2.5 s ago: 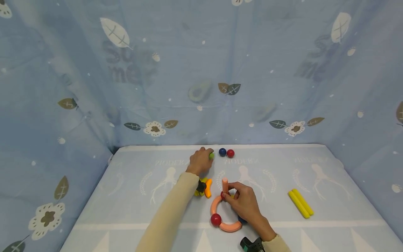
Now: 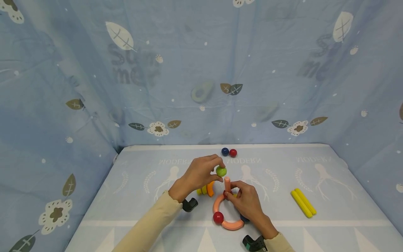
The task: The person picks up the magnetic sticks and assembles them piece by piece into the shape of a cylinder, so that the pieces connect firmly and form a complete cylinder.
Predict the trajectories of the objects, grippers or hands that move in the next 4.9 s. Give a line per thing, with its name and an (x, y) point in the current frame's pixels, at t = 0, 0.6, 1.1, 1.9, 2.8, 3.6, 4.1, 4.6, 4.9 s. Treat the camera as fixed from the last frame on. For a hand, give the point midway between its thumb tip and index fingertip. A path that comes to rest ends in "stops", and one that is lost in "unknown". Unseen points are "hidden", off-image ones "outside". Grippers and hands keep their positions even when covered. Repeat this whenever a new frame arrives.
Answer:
green magnetic ball: (221, 171) (226, 175) (229, 177) stops
straight yellow magnetic stick: (301, 204) (301, 204) (301, 204) (301, 204) (301, 205) (266, 201) (253, 206) (248, 209) (248, 209)
left hand: (221, 176) (226, 180) (230, 178) (230, 189) stops
right hand: (225, 190) (225, 190) (226, 190) (241, 192) (303, 214) (265, 205) (249, 210) (244, 214) (243, 214)

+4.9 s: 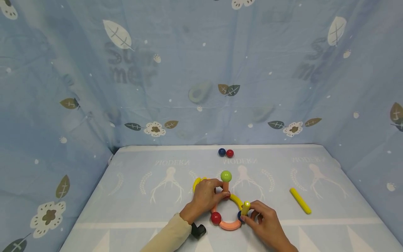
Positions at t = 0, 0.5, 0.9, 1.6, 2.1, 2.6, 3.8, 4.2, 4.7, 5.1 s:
red magnetic ball: (230, 153) (230, 153) (230, 153) (237, 167) (246, 176) (251, 193) (249, 201) stops
right hand: (240, 214) (250, 183) (232, 155) (233, 167) (241, 178) (246, 194) (235, 167) (215, 175) (206, 182) (209, 181)

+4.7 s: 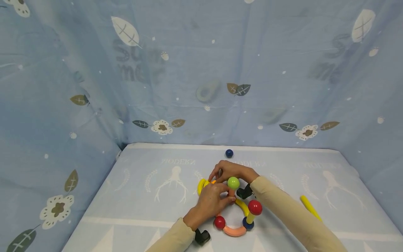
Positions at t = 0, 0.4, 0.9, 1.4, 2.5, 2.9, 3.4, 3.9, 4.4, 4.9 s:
curved orange magnetic stick: (213, 182) (216, 182) (228, 179) hidden (253, 186) stops
right hand: (211, 184) (214, 183) (234, 178) (235, 182) (248, 186) (247, 187) (246, 188) (258, 192) (291, 205) (311, 214)

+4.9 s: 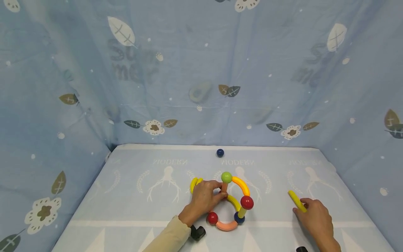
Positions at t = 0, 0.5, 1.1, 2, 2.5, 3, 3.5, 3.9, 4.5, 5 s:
straight yellow magnetic stick: (299, 204) (287, 213) (245, 233) (215, 213) stops
left hand: (225, 191) (224, 192) (224, 191) (224, 191) (224, 191) (224, 192) (224, 192) (224, 192) (221, 188) (219, 151)
right hand: (296, 207) (287, 218) (242, 237) (211, 218) (209, 217) (211, 219) (237, 215) (234, 214) stops

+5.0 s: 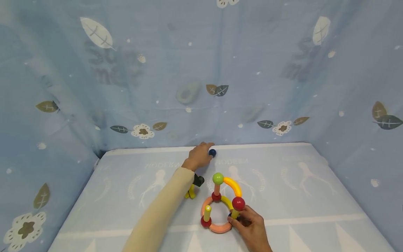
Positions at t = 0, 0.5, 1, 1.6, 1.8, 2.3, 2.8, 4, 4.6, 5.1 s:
blue magnetic ball: (212, 153) (212, 156) (207, 160) (201, 188) (205, 196) (207, 203) (207, 203) (205, 205) stops
curved yellow magnetic stick: (191, 192) (191, 192) (191, 192) (191, 192) hidden hidden hidden (193, 188) (200, 176) (202, 183)
left hand: (211, 151) (212, 156) (207, 161) (204, 189) (208, 198) (212, 205) (212, 204) (190, 191) (202, 178) (204, 187)

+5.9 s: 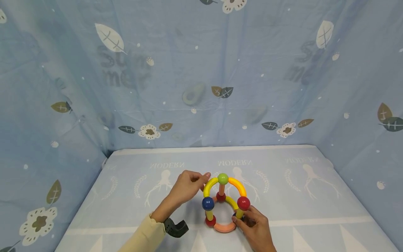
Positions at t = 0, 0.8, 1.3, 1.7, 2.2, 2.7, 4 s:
curved yellow magnetic stick: hidden (185, 195) (206, 239) (233, 225) (231, 218) stops
left hand: (207, 181) (184, 197) (204, 240) (230, 226) (224, 217) (225, 218) (228, 219)

